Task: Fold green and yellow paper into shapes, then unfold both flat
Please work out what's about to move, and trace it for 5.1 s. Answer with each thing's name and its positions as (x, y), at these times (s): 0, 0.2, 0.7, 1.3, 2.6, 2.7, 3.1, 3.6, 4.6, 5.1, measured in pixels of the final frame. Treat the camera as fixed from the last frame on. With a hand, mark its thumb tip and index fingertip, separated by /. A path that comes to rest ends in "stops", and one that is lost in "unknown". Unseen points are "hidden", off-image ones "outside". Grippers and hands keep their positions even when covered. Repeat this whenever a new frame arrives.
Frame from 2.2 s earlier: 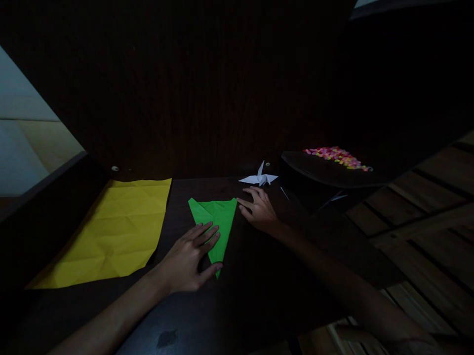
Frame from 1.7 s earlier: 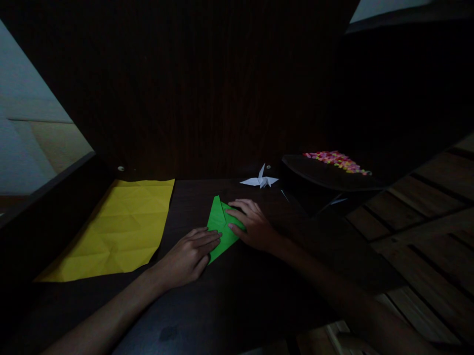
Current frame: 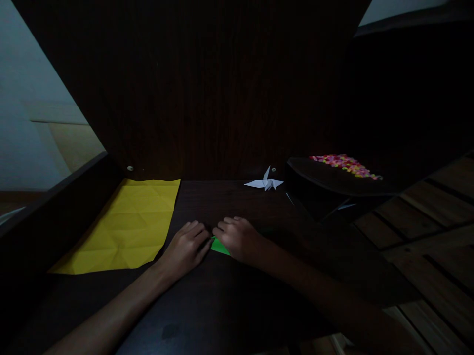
green folded paper: (234, 244) (239, 245) (239, 243) (239, 233) (246, 230) (246, 231) (247, 232) (224, 200) (228, 214) (229, 214)
left hand: (210, 238)/(209, 244) (209, 244)/(210, 252) (212, 245)/(214, 243) (212, 242)/(213, 243) (210, 242)/(206, 256) (211, 243)/(209, 256) (214, 245)/(214, 256) (212, 229)/(208, 229) (231, 251)/(230, 255) (232, 253)/(230, 255)
right hand: (220, 238)/(218, 239) (214, 259)/(215, 241) (223, 252)/(215, 236) (219, 240)/(218, 243) (258, 210)/(253, 199) (258, 211)/(253, 197) (259, 212)/(258, 203) (262, 199)/(251, 204) (221, 233)/(229, 245) (221, 238)/(225, 244)

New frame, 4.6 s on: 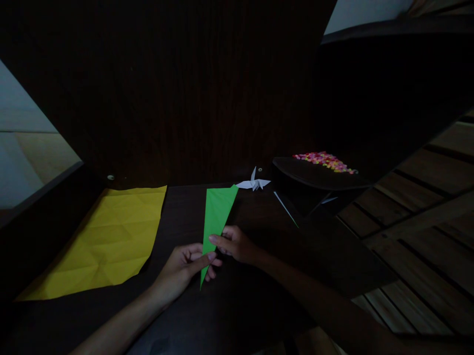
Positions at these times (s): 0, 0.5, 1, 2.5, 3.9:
green folded paper: (216, 218) (216, 218) (216, 215) (216, 215) (213, 230)

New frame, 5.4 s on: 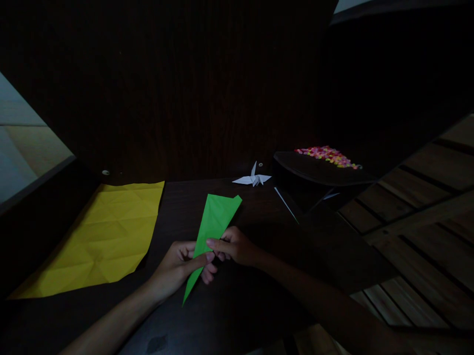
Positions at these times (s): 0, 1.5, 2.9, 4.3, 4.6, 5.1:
green folded paper: (212, 228) (210, 228) (225, 213) (225, 241) (221, 250) (219, 256)
left hand: (219, 260)/(219, 258) (218, 249)/(212, 260) (206, 257)/(209, 226) (208, 259)/(208, 267) (211, 262)/(210, 277) (209, 266)/(208, 286)
right hand: (206, 241)/(220, 259) (232, 207)/(233, 225) (248, 195)/(246, 212) (235, 231)/(236, 231) (235, 235)/(236, 239) (236, 239)/(255, 237)

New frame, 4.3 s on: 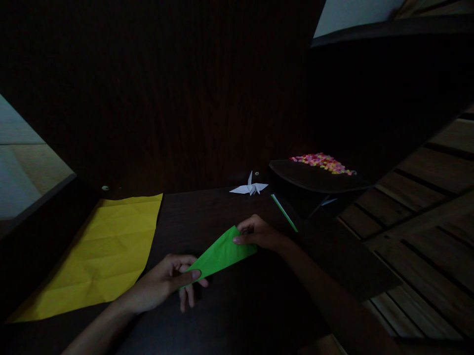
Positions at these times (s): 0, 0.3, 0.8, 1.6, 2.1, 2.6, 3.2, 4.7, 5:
green folded paper: (222, 254) (219, 263) (217, 270) (213, 280) (214, 254) (213, 249) (214, 253) stops
left hand: (206, 274)/(206, 282) (208, 277)/(208, 293) (206, 282)/(205, 302) (208, 285)/(204, 307) (202, 267)/(210, 259) (198, 269)/(209, 250) (197, 259)/(208, 243) (196, 257)/(209, 249) (198, 260)/(207, 253)
right hand: (233, 243)/(234, 243) (232, 248)/(234, 251) (233, 252)/(253, 249) (228, 261)/(244, 259) (226, 245)/(227, 245) (238, 239)/(228, 247) (219, 260)/(209, 239) (216, 251)/(212, 244) (219, 248)/(221, 247)

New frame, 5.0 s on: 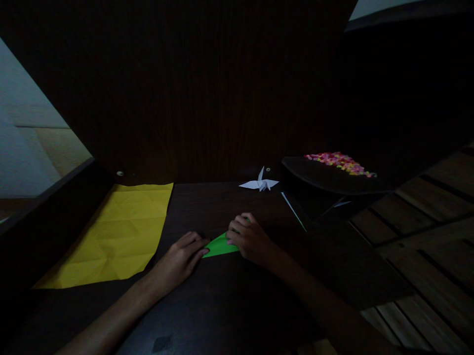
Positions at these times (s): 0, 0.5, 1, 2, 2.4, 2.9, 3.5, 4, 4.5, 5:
green folded paper: (224, 245) (227, 242) (230, 243) (224, 231) stops
left hand: (206, 249)/(215, 244) (208, 251)/(213, 251) (206, 254)/(211, 256) (204, 254)/(215, 250) (200, 259)/(219, 250) (206, 267)/(224, 249) (208, 271)/(226, 250) (205, 271)/(227, 252) stops
right hand: (227, 241)/(228, 240) (220, 247)/(212, 240) (224, 246)/(220, 249) (222, 238)/(223, 239) (224, 235)/(222, 238) stops

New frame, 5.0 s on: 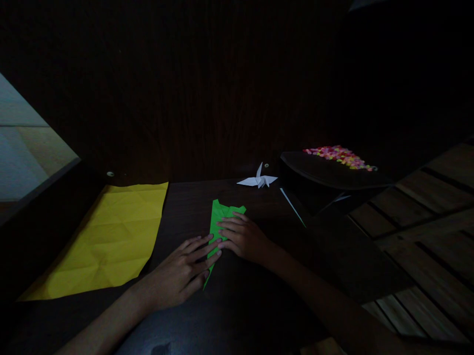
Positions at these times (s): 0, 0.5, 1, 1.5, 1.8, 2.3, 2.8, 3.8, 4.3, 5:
left hand: (205, 274)/(227, 257) (205, 274)/(223, 244) (206, 275)/(226, 254) (207, 274)/(227, 255) (212, 276)/(226, 251) (211, 277)/(226, 258) (211, 277)/(225, 260) (203, 272)/(225, 251) (207, 269)/(227, 248) (206, 269)/(225, 245)
right hand: (218, 245)/(217, 238) (219, 246)/(217, 236) (220, 245)/(217, 236) (220, 245)/(217, 236) (220, 247)/(217, 237) (220, 249)/(217, 237) (220, 249)/(218, 235) (230, 238)/(219, 233) (231, 233)/(221, 232) (234, 234)/(222, 231)

